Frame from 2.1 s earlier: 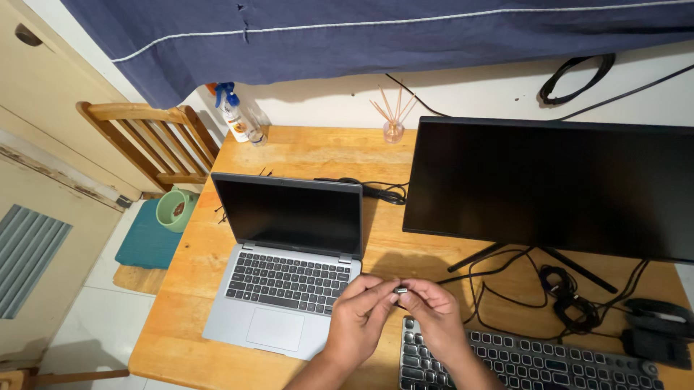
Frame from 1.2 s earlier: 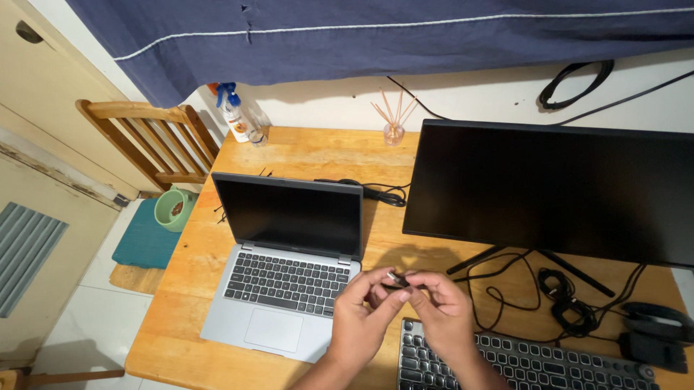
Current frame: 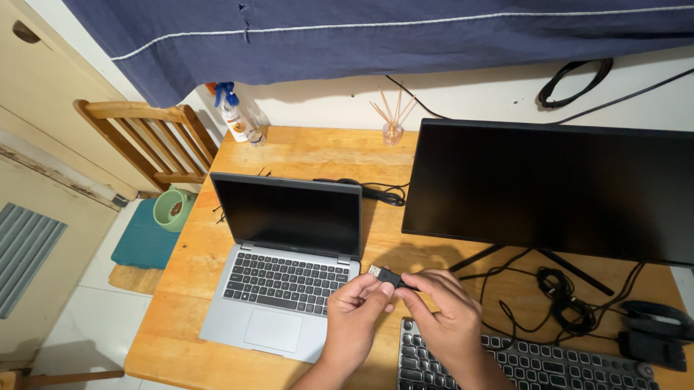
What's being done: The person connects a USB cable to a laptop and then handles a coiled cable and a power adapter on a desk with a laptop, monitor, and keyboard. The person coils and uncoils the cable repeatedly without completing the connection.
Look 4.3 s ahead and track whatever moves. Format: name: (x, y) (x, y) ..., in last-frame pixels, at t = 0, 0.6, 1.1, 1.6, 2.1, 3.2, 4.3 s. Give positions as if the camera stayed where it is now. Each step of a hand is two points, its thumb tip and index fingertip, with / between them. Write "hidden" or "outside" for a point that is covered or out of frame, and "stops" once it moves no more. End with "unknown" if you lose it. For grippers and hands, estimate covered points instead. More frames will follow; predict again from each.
black USB cable: (393, 278) (385, 285) (376, 290) (374, 290) (372, 290) stops
left hand: (390, 288)/(395, 286) (357, 294)/(355, 278) (355, 330)/(344, 297) (354, 334)/(342, 297) (358, 334)/(343, 297) (344, 329)/(344, 296) (345, 337)/(344, 303)
right hand: (399, 291)/(408, 274) (390, 294)/(394, 285) (382, 294)/(383, 288) (380, 295)/(380, 290) (378, 295)/(377, 292) stops

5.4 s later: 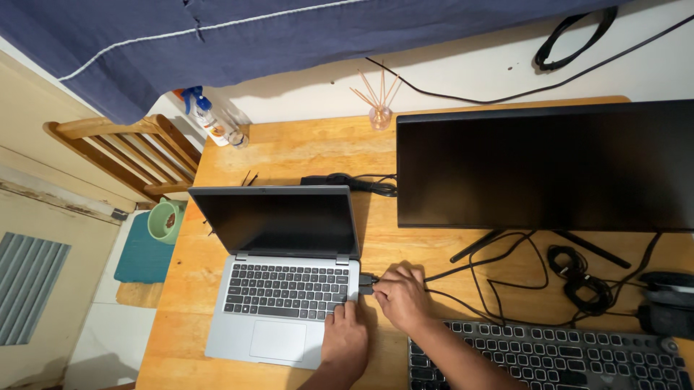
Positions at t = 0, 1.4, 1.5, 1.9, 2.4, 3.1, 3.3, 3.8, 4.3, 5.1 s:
black USB cable: (369, 290) (369, 291) (369, 291) (368, 292) (368, 293) (376, 296) (386, 297) (450, 298) (490, 293) (476, 306)
left hand: (355, 345)/(349, 329) (355, 337)/(346, 299) (356, 334)/(347, 297) (357, 343)/(347, 310) (357, 347)/(347, 332) (361, 334)/(346, 299) (367, 346)/(356, 315) (458, 328)/(445, 311) (505, 319)/(494, 319) (472, 285)/(465, 272)
right hand: (375, 295)/(374, 292) (376, 296)/(377, 290) (377, 297)/(375, 290) (376, 297)/(375, 293) (376, 297)/(376, 294) (384, 301)/(383, 295) (392, 299)/(390, 292) (466, 295)/(462, 285) (526, 296)/(527, 284) (506, 325)/(508, 324)

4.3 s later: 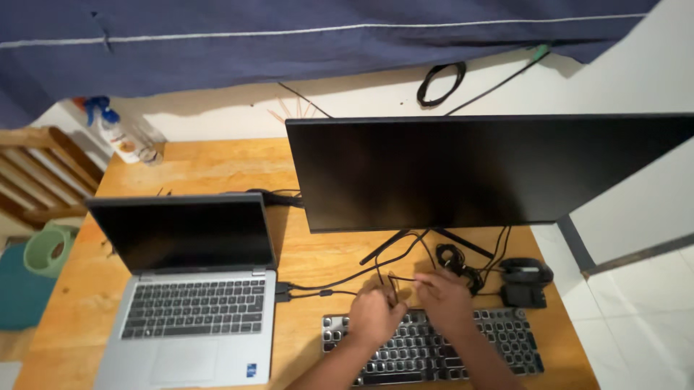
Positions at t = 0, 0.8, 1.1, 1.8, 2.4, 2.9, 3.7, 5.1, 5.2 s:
black USB cable: (391, 285) (380, 296) (390, 290) (396, 285) (386, 285) (393, 278) (388, 282) (382, 295) (380, 293)
left hand: (402, 306)/(394, 308) (375, 276)/(371, 266) (371, 269)/(370, 261) (366, 272)/(364, 265) (381, 280)/(385, 273) (395, 269)/(395, 261) (390, 308)/(371, 277) (357, 263)/(351, 271) (355, 262)/(347, 271)
right hand: (417, 285)/(419, 276) (404, 313)/(406, 313) (412, 309)/(410, 312) (429, 305)/(430, 306) (416, 264)/(412, 257) (403, 265)/(395, 258) (410, 268)/(401, 256) (430, 304)/(422, 297) (424, 300)/(422, 298)

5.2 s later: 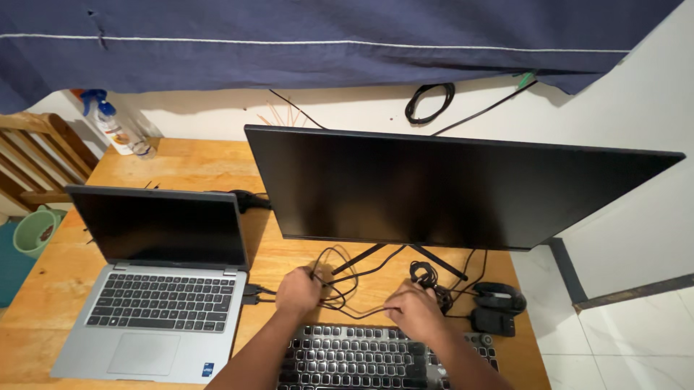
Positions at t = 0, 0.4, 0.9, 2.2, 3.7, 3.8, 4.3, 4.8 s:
black USB cable: (343, 303) (338, 296) (338, 293) (335, 286) (340, 269) (333, 265) (320, 260) (312, 260)
left hand: (320, 270)/(313, 278) (330, 290)/(323, 276) (337, 298)/(344, 284) (301, 304)/(285, 262) (325, 263)/(323, 260) (316, 258)/(314, 256) (274, 252)/(272, 251) (267, 252)/(263, 252)
right hand: (385, 314)/(384, 311) (355, 294)/(356, 291) (341, 289)/(342, 281) (414, 285)/(413, 275) (390, 286)/(392, 276) (391, 289)/(390, 281) (425, 285)/(422, 281) (435, 285)/(433, 279)

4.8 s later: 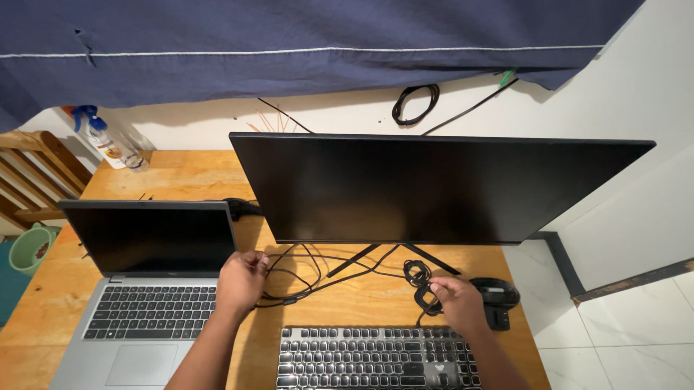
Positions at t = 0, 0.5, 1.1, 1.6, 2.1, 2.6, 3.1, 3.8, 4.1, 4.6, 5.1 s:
black USB cable: (310, 265) (323, 265) (340, 276) (349, 272) (336, 269) (326, 265) (326, 264) (319, 292) (310, 298) stops
black wired mouse: (493, 291) (493, 291) (493, 291) (493, 291) (493, 291) (493, 291) (493, 291) (492, 287) (455, 290) (375, 303) (356, 335)
coiled black mouse cord: (416, 272) (416, 272) (416, 272) (416, 272) (416, 272) (417, 270) (421, 271) (486, 259) (488, 248) (429, 242) (392, 252)
left hand: (266, 259)/(262, 259) (288, 268)/(288, 267) (316, 268)/(309, 270) (313, 279)/(316, 257) (328, 273)/(330, 264) (330, 281)/(333, 273) (332, 285)/(334, 276) (376, 279)/(378, 271) (398, 273)/(398, 263) (395, 245)/(410, 237) (379, 263)/(389, 262)
right hand: (434, 286)/(432, 280) (408, 295)/(408, 289) (390, 305)/(385, 301) (424, 297)/(423, 279) (449, 276)/(450, 271) (421, 266)/(429, 264) (427, 267)/(433, 262) (500, 262)/(498, 255) (503, 250)/(504, 243) (457, 243)/(442, 233) (422, 249)/(401, 242)

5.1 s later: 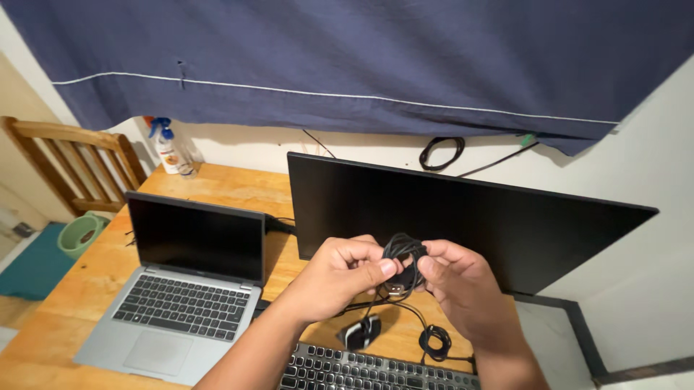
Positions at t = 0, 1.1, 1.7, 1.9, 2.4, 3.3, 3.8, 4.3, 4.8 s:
black wired mouse: (361, 333) (443, 291) (432, 293) (431, 297) (432, 302) (422, 293) (432, 289) stops
coiled black mouse cord: (403, 261) (300, 261) (294, 272) (293, 266) (294, 260) (296, 250) stops
left hand: (391, 267)/(400, 269) (280, 274)/(295, 274) (275, 281)/(293, 279) (274, 274)/(292, 272) (276, 267)/(293, 265) (275, 258)/(290, 256) stops
right hand: (429, 264)/(412, 257) (471, 300)/(444, 275) (460, 295)/(444, 276) (460, 302)/(444, 283) (457, 309)/(445, 290) (441, 313)/(445, 302) (443, 322)/(456, 304) (441, 324)/(465, 273) (441, 325)/(462, 274)

